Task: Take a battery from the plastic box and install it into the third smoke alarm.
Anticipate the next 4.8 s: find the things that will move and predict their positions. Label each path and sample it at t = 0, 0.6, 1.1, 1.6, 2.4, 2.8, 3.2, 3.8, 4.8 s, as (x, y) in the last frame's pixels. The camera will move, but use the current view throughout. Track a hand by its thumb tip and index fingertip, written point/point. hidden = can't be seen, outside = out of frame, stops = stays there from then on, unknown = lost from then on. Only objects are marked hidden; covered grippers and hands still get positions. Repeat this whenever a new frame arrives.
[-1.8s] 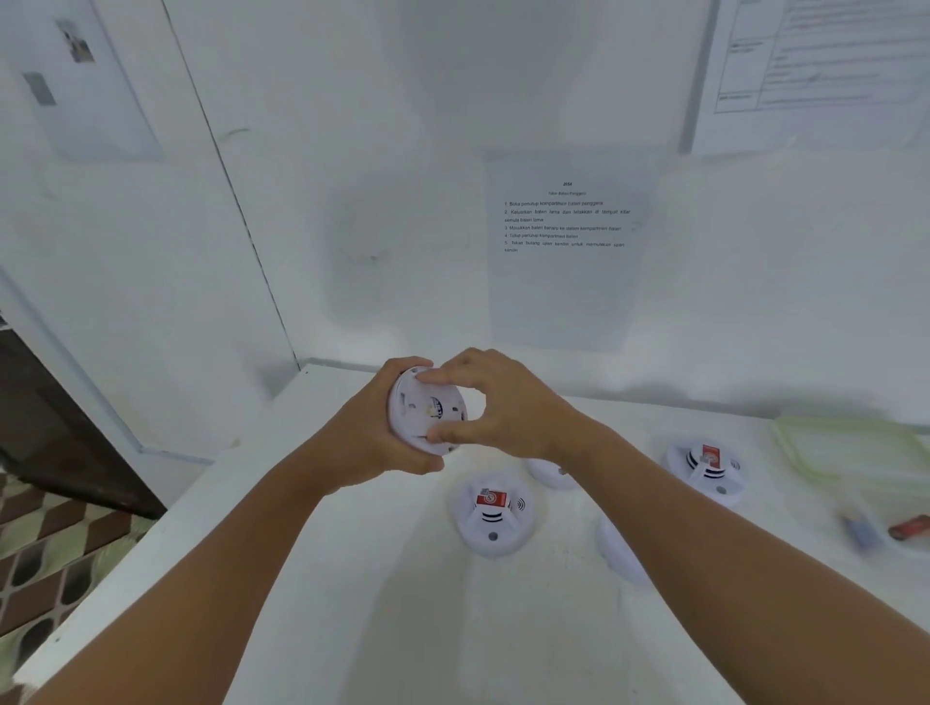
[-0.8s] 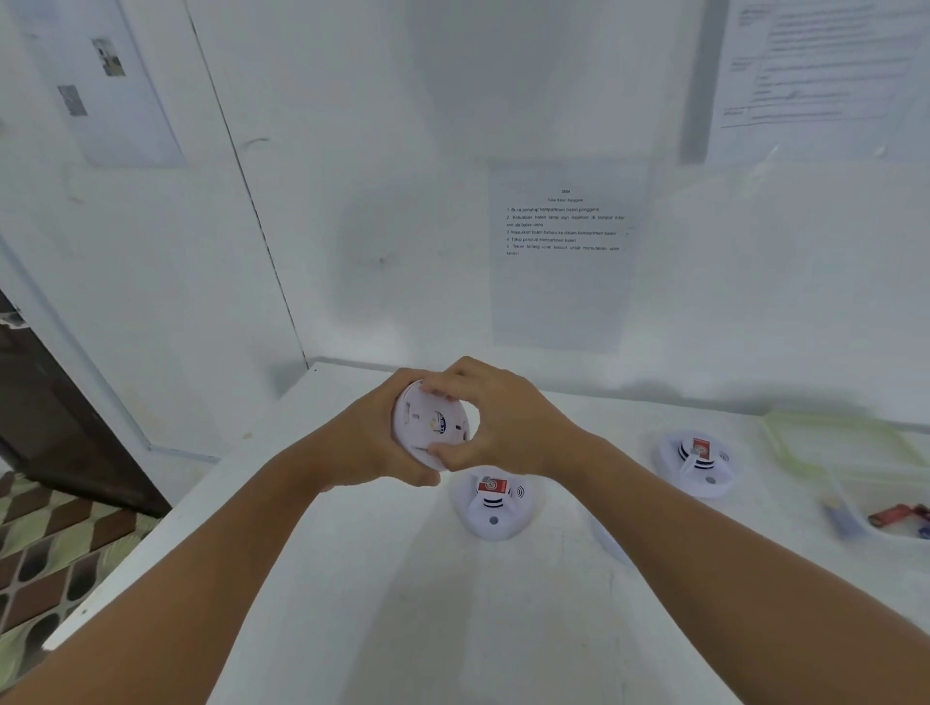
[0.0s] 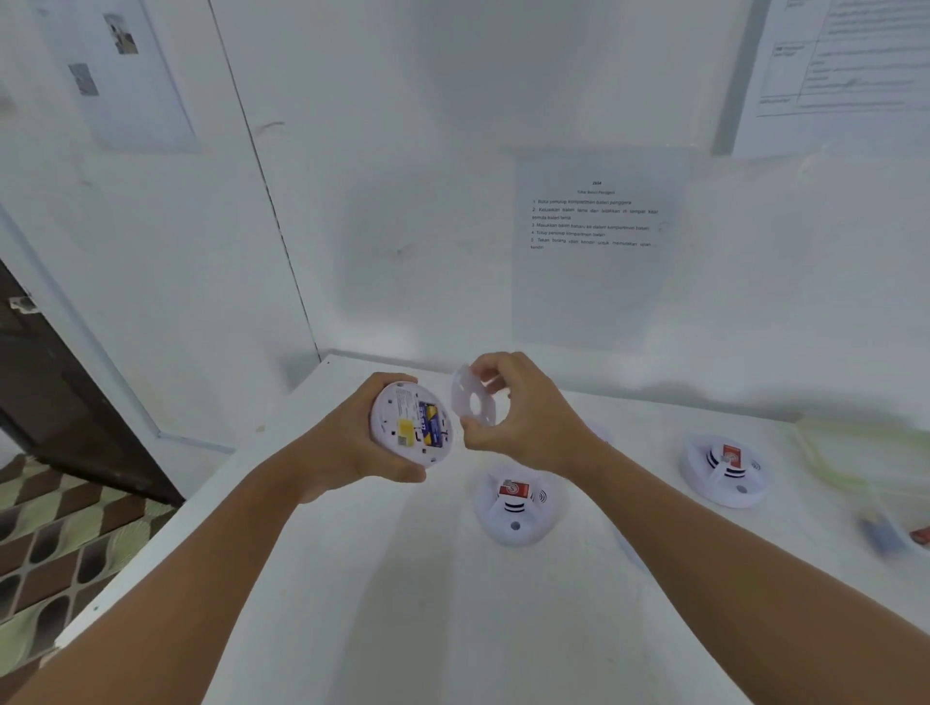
white round smoke alarm: (411, 423) (422, 410) (537, 428) (777, 494) outside outside outside outside outside
white smoke alarm back cover: (474, 398) (485, 450) stops
blue and yellow battery: (436, 424) (450, 411) (552, 421) (762, 475) outside outside stops
blue and yellow battery: (426, 424) (437, 410) (544, 424) (755, 481) outside outside (907, 562) (896, 558) outside
left hand: (420, 482)/(422, 394) (428, 467)/(428, 380) (552, 496)/(541, 384) (805, 578)/(774, 435) outside outside outside outside outside
right hand: (462, 428)/(472, 377) (462, 386)/(460, 377) (571, 418)/(565, 403) (831, 491)/(813, 458) outside outside outside outside outside

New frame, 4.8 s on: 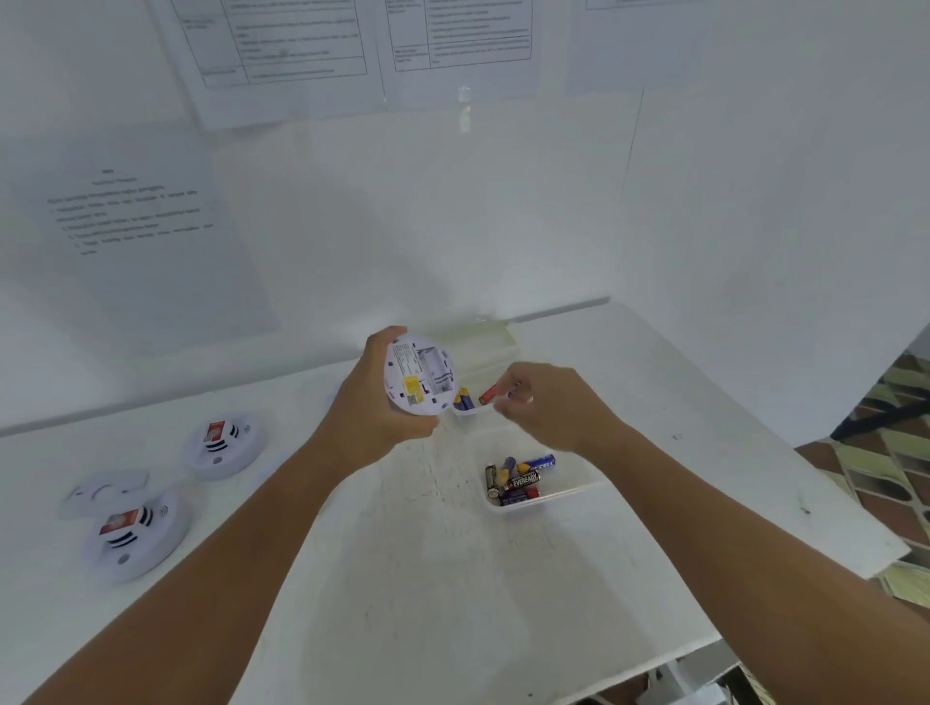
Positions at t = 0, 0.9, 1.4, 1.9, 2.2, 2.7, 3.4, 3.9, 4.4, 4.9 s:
white round smoke alarm: (420, 375) (402, 380) (398, 381) (380, 379) (375, 378) (375, 367) (379, 378) (369, 394) (294, 432) (214, 491)
blue and yellow battery: (465, 398) (465, 398) (452, 355) (398, 369) (387, 370) (390, 359) (394, 370) (385, 389) (312, 417) (240, 470)
blue and yellow battery: (458, 403) (458, 403) (458, 403) (458, 403) (458, 403) (458, 403) (460, 396) (390, 374) (325, 439) (233, 486)
left hand: (441, 426)/(413, 333) (420, 427)/(392, 342) (415, 427)/(388, 345) (408, 417)/(380, 340) (402, 422)/(373, 339) (399, 412)/(363, 330) (401, 425)/(365, 341) (395, 445)/(359, 363) (335, 479)/(269, 393) (247, 551)/(202, 442)
right hand: (498, 396)/(499, 395) (472, 406)/(461, 390) (453, 365)/(448, 343) (397, 373)/(385, 346) (393, 374)/(381, 349) (439, 351)/(430, 346) (464, 408)/(459, 394) (388, 378)/(408, 370) (330, 457)/(326, 436) (248, 517)/(241, 457)

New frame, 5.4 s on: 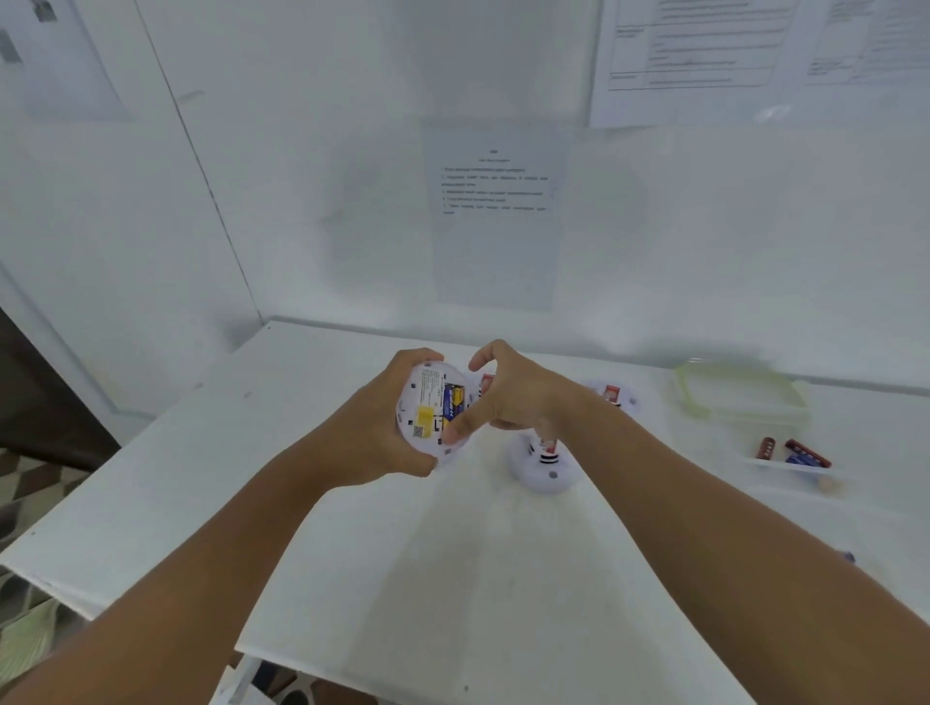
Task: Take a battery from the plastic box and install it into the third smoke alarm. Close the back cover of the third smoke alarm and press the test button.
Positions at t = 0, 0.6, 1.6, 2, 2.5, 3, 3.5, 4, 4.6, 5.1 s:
white round smoke alarm: (436, 411) (324, 361) (336, 362) (364, 365) (378, 370) (400, 371) (421, 373) (379, 333) (379, 340) (397, 359)
white smoke alarm back cover: (400, 397) (400, 397) (352, 357) (370, 362) (384, 369) (407, 369) (428, 370) hidden hidden hidden
blue and yellow battery: (458, 401) (343, 358) hidden hidden hidden hidden hidden hidden hidden hidden
blue and yellow battery: (448, 408) (328, 360) hidden hidden hidden hidden hidden hidden hidden hidden
left hand: (441, 464)/(443, 367) (333, 410)/(324, 328) (345, 407)/(336, 336) (370, 411)/(370, 336) (383, 421)/(388, 344) (408, 424)/(414, 341) (427, 421)/(432, 338) (394, 376)/(372, 275) (356, 335)/(367, 310) (382, 357)/(387, 328)
right hand: (443, 436)/(465, 368) (393, 369)/(408, 360) (352, 384)/(340, 337) (369, 387)/(348, 339) (385, 388)/(368, 337) (407, 399)/(397, 340) (423, 399)/(418, 340) (375, 322)/(386, 289) (388, 347)/(403, 314) (395, 385)/(411, 335)

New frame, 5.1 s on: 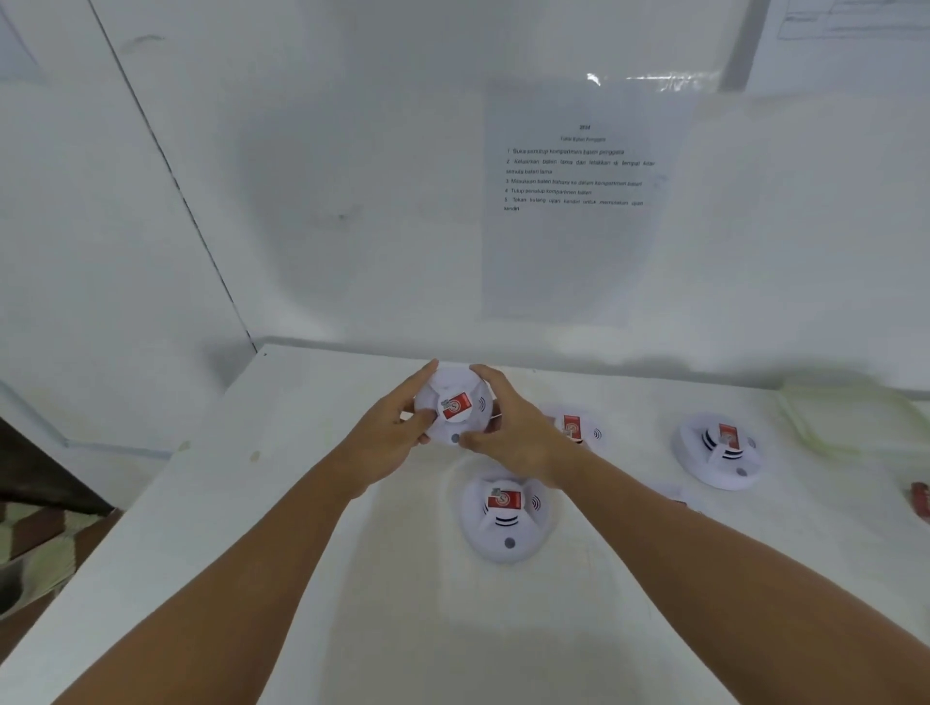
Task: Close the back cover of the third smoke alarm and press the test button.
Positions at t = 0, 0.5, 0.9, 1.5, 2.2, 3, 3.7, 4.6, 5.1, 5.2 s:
white round smoke alarm: (455, 404) (455, 411) (453, 412) (452, 411) (452, 413) (455, 414) (455, 414) (454, 413) (443, 421) (432, 427)
left hand: (436, 404)/(435, 362) (433, 413)/(434, 374) (433, 413)/(432, 373) (431, 413)/(433, 373) (432, 413)/(433, 373) (434, 413)/(433, 375) (434, 412)/(433, 373) (433, 412)/(433, 374) (418, 415)/(418, 396) (408, 420)/(409, 410)
right hand: (457, 440)/(468, 369) (456, 447)/(469, 384) (456, 448)/(469, 384) (456, 447)/(470, 383) (469, 441)/(472, 379) (470, 442)/(473, 380) (470, 441)/(473, 381) (469, 442)/(473, 381) (451, 435)/(466, 391) (441, 438)/(456, 405)

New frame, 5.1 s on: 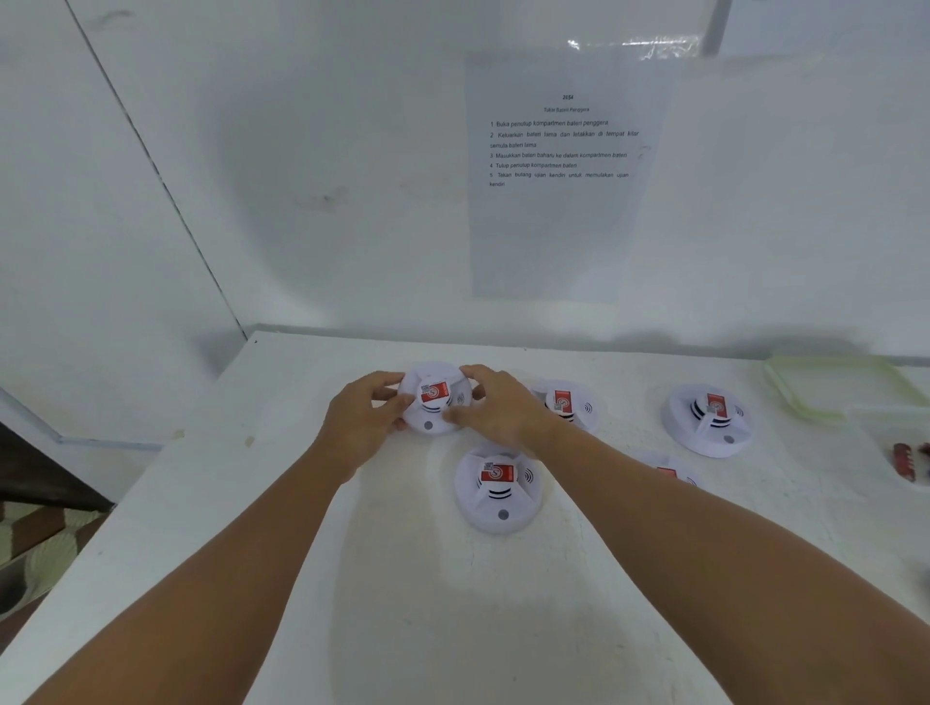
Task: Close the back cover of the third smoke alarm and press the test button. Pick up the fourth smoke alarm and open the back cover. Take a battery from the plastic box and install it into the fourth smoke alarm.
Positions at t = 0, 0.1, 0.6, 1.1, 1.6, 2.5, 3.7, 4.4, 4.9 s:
white round smoke alarm: (564, 408) (564, 408) (564, 408) (594, 411) (613, 343) (592, 374) (618, 384) (635, 407) (873, 480)
white smoke alarm back cover: hidden hidden hidden hidden (571, 341) (547, 370) (582, 430) stops
blue and yellow battery: hidden hidden hidden hidden hidden hidden (578, 371) (605, 381) (838, 425)
blue and yellow battery: hidden hidden hidden hidden hidden hidden (574, 376) (595, 386) (779, 443)
left hand: (410, 395)/(410, 376) (401, 400)/(402, 391) (406, 383)/(389, 363) (572, 453)/(570, 375) (604, 396)/(557, 312) (544, 436)/(572, 337) (583, 448)/(561, 332) (604, 464)/(586, 348) (799, 528)/(772, 400)
right hand: (443, 414)/(458, 370) (434, 417)/(449, 385) (484, 376)/(493, 354) (591, 367)/(589, 374) (586, 343)/(574, 325) (557, 402)/(541, 328) (589, 368)/(580, 349) (617, 380)/(604, 351) (871, 429)/(875, 409)

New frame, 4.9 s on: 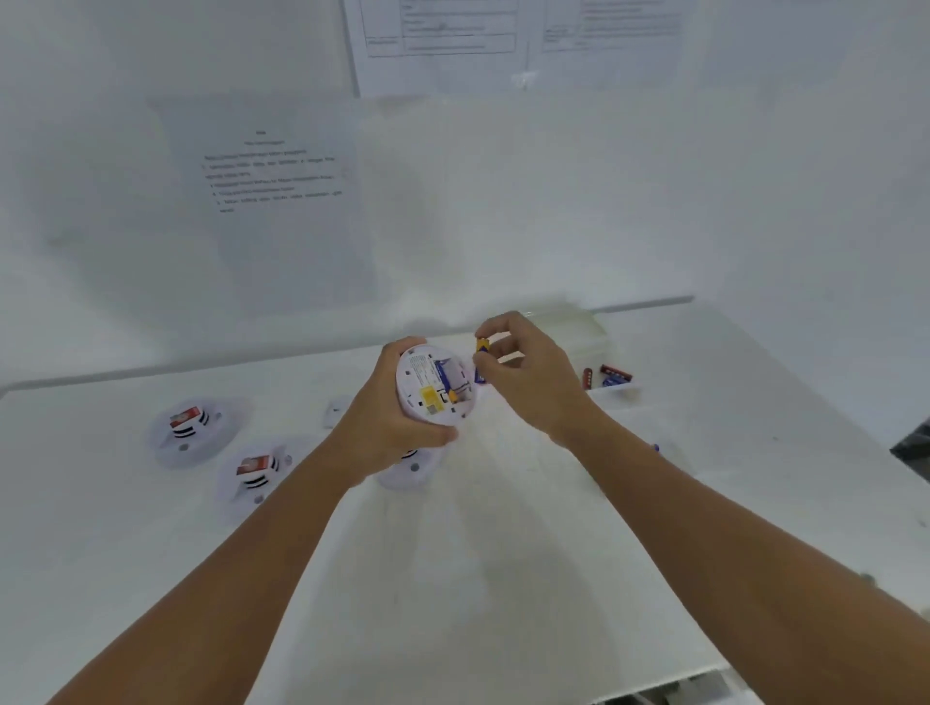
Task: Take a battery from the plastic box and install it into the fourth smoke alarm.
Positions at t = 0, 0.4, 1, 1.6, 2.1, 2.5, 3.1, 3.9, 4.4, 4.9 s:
white round smoke alarm: (436, 385) (542, 396) (544, 399) (522, 398) (545, 383) (550, 352) (545, 329) (524, 333) (499, 352) (471, 338)
blue and yellow battery: (481, 359) (600, 423) (623, 453) (623, 453) (623, 453) (623, 453) (623, 453) (623, 453) (623, 453) hidden
blue and yellow battery: (445, 381) (549, 393) (551, 398) (535, 405) (574, 391) (628, 467) stops
blue and yellow battery: hidden hidden hidden hidden hidden hidden (611, 377) (565, 316) (518, 338) (486, 334)
left hand: (460, 439)/(435, 351) (561, 449)/(541, 359) (558, 454)/(548, 363) (531, 461)/(529, 368) (561, 435)/(544, 348) (569, 406)/(549, 315) (558, 376)/(541, 296) (543, 379)/(519, 305) (513, 399)/(499, 317) (495, 383)/(469, 306)
right hand: (485, 356)/(483, 341) (595, 427)/(599, 417) (569, 417)/(548, 383) (553, 422)/(531, 391) (589, 408)/(582, 383) (625, 399)/(623, 398) (628, 370)/(627, 373) (567, 321)/(563, 301) (506, 335)/(518, 311) (496, 333)/(480, 314)

